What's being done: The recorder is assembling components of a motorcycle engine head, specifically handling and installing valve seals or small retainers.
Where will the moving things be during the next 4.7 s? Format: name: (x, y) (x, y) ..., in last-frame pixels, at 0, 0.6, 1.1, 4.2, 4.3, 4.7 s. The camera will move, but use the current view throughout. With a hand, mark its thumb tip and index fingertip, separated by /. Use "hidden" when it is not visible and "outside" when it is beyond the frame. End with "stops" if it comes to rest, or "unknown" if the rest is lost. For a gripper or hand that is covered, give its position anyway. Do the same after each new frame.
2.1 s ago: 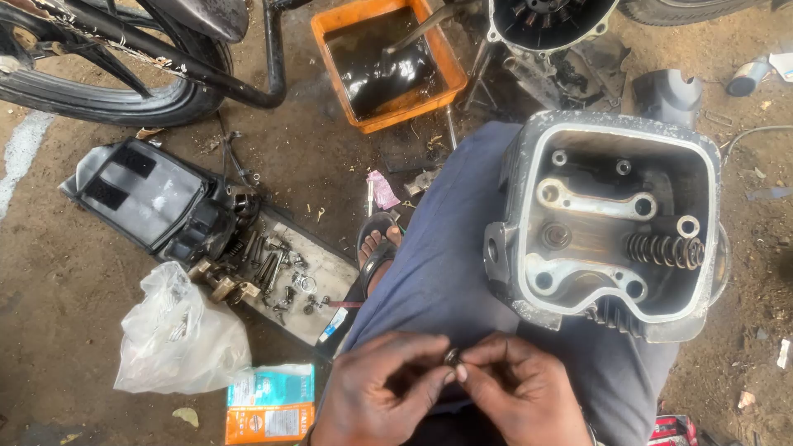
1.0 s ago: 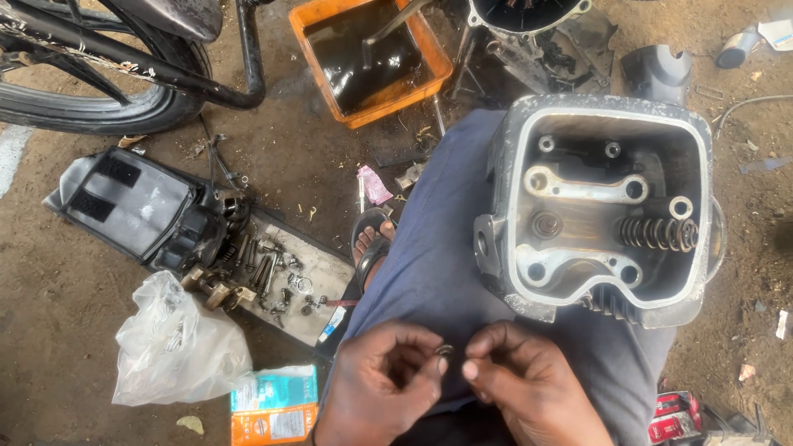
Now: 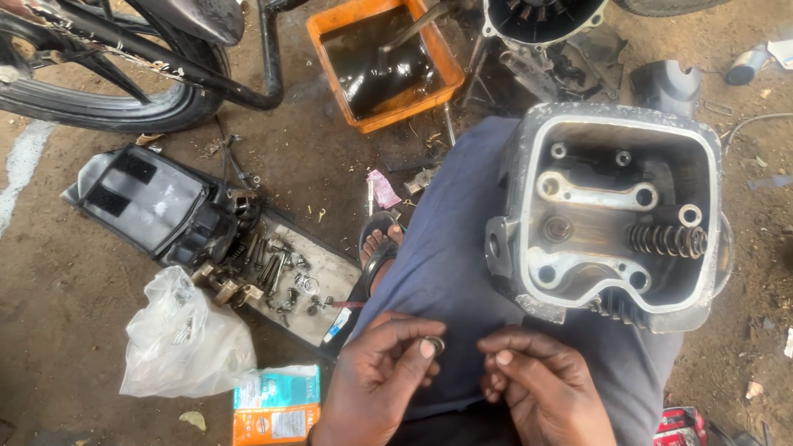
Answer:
finned metal cylinder head: (612, 217) (612, 217) (612, 217) (711, 330) (659, 341) (616, 359)
small round valve spring retainer: (434, 346) (453, 358) (455, 361) hidden hidden (666, 382)
left hand: (429, 349)/(441, 333) (448, 374)/(452, 340) (449, 372)/(453, 342) unknown
right hand: (507, 357)/(491, 346) (469, 374)/(468, 362) (467, 373)/(470, 363) (727, 327)/(704, 310) (666, 371)/(657, 351) (677, 382)/(663, 367)

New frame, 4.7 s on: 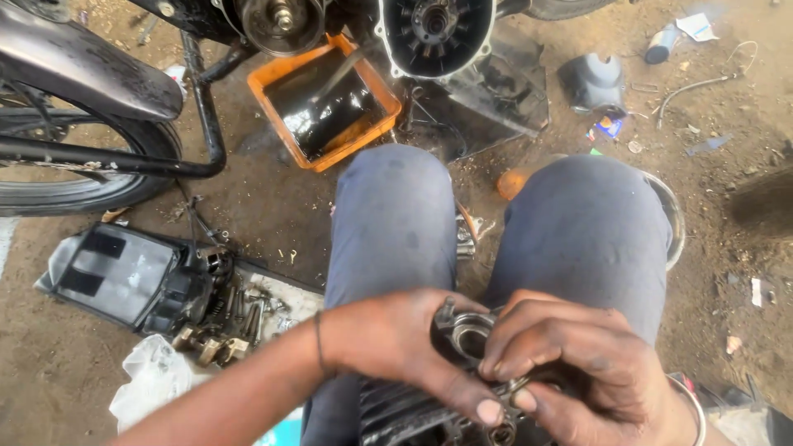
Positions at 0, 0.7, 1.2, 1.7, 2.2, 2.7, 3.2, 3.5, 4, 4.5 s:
finned metal cylinder head: (452, 384) (450, 342) (436, 342) (439, 336) (456, 352) (450, 363) (452, 364) (453, 365) (449, 360) (448, 368)
small round valve spring retainer: (514, 390) (506, 415) (479, 406) (451, 397) (449, 387) (447, 383) (446, 390) hidden hidden hidden
left hand: (478, 414)/(484, 319) (436, 370)/(428, 317) (413, 398)/(389, 316) (426, 413)/(402, 274) (445, 392)/(424, 273) (437, 387)/(427, 271) (442, 400)/(431, 274) (449, 395)/(434, 280) (463, 401)/(434, 279) (453, 390)/(435, 280)
right hand: (523, 388)/(511, 377) (517, 420)/(508, 396) (479, 411)/(486, 395) (461, 417)/(449, 385) (459, 409)/(449, 364) (465, 392)/(448, 369) (466, 406)/(444, 375) (461, 406)/(450, 377) (464, 412)/(465, 381) (454, 416)/(468, 387)

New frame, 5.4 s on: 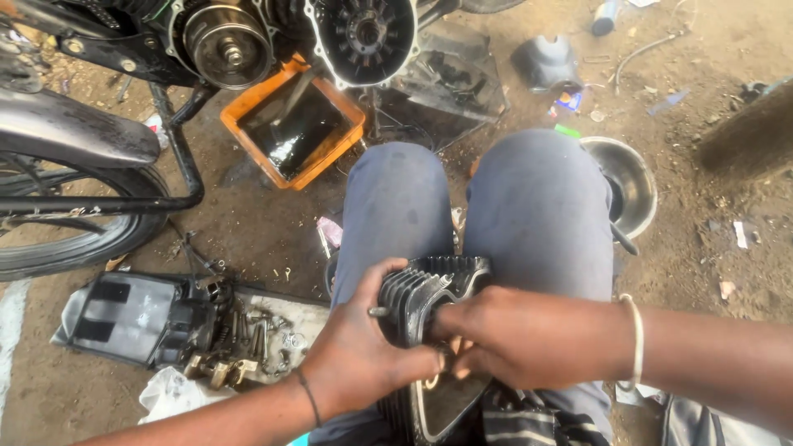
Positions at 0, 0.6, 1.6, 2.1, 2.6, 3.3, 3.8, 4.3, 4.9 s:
finned metal cylinder head: (431, 341) (423, 344) (420, 335) (420, 336) (420, 329) (426, 330) (426, 321) (421, 332) (420, 334)
left hand: (433, 357)/(404, 260) (430, 384)/(404, 267) (433, 362)/(407, 264) (423, 362)/(406, 258) (426, 353)/(396, 254) (437, 352)/(404, 260) (429, 345)/(403, 258) stops
right hand: (459, 371)/(461, 355) (463, 367)/(454, 359) (455, 353)/(383, 275) (462, 353)/(387, 274) (447, 354)/(381, 272) (450, 358)/(403, 268) (444, 360)/(403, 271) (442, 372)/(397, 269) (438, 370)/(395, 269)

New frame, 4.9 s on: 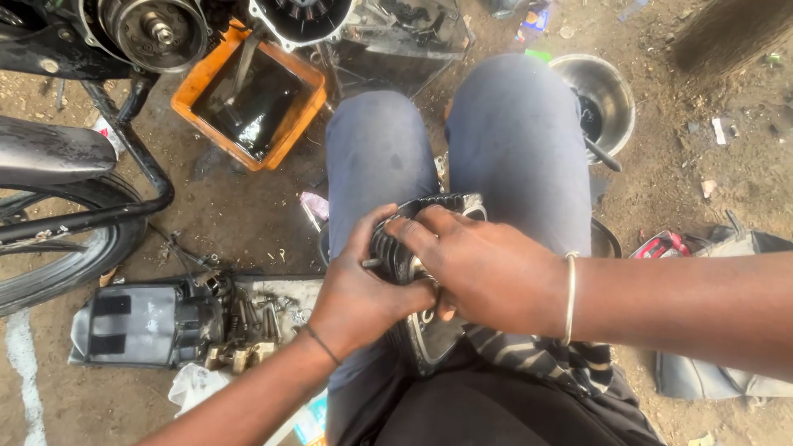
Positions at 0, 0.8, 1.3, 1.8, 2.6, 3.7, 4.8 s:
finned metal cylinder head: (428, 279) (426, 269) (430, 271) (432, 276) (431, 271) (430, 269) (430, 261)
left hand: (436, 289)/(394, 210) (439, 282)/(391, 208) (439, 275)/(396, 203) (434, 275)/(397, 204) (437, 269)/(394, 202) (431, 268)/(389, 200) (424, 274)/(394, 191)
right hand: (451, 310)/(389, 221) (449, 302)/(387, 219) (446, 302)/(392, 214) (443, 308)/(400, 212) (445, 306)/(400, 200) (449, 311)/(394, 189) (437, 289)/(411, 183)

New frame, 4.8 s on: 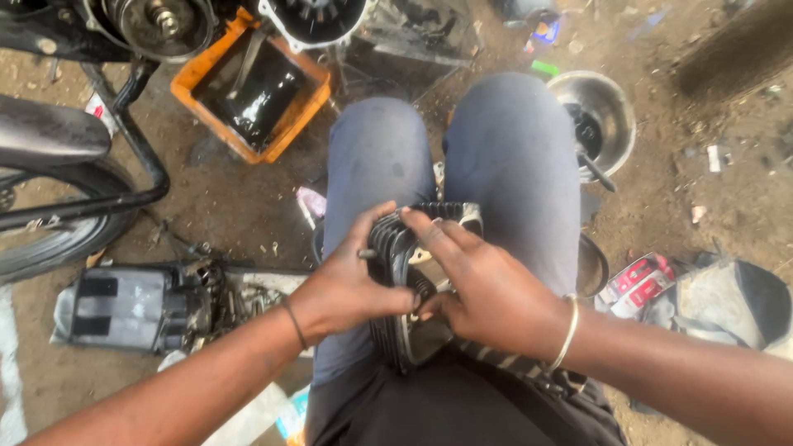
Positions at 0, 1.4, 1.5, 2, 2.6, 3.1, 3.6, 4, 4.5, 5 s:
finned metal cylinder head: (421, 285) (419, 281) (415, 283) (412, 286) (416, 277) (412, 273) (423, 279) (429, 290) (429, 297) (428, 306)
left hand: (414, 299)/(391, 208) (423, 302)/(393, 218) (420, 300)/(394, 221) (420, 296)/(390, 223) (417, 279)/(391, 213) (422, 320)/(368, 202) (421, 311)/(383, 214) (421, 317)/(385, 216) (424, 337)/(379, 224) (426, 344)/(376, 230)
right hand: (426, 314)/(408, 206) (447, 316)/(387, 220) (443, 316)/(386, 222) (433, 310)/(390, 224) (431, 324)/(394, 222) (429, 309)/(389, 221) (496, 346)/(495, 316) (485, 330)/(452, 304) (450, 386)/(449, 303) (477, 382)/(463, 313)

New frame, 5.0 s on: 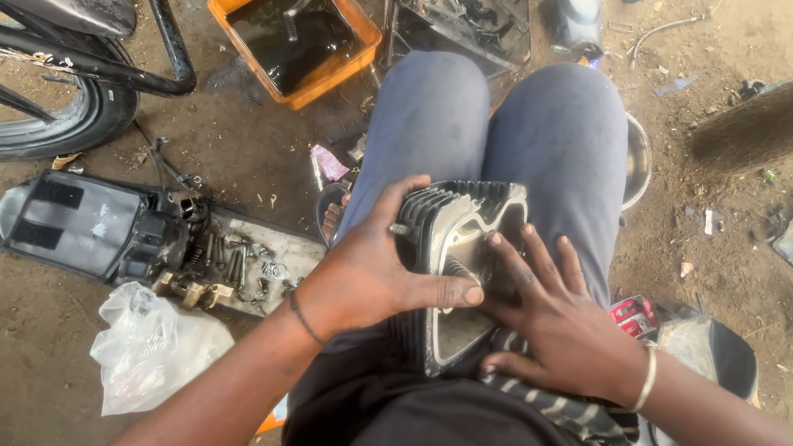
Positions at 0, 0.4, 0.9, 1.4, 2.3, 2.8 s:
finned metal cylinder head: (458, 273) (467, 279) (471, 261) (461, 252) (448, 247) (446, 245)
left hand: (470, 300)/(423, 182) (459, 254)/(426, 188) (388, 307)/(381, 280) (461, 309)/(437, 257) (446, 289)/(436, 250) (445, 287)/(437, 255)
right hand: (483, 367)/(477, 297) (513, 334)/(503, 315) (597, 305)/(595, 301) (533, 299)/(531, 288) (475, 280)/(487, 240) (471, 280)/(483, 243)

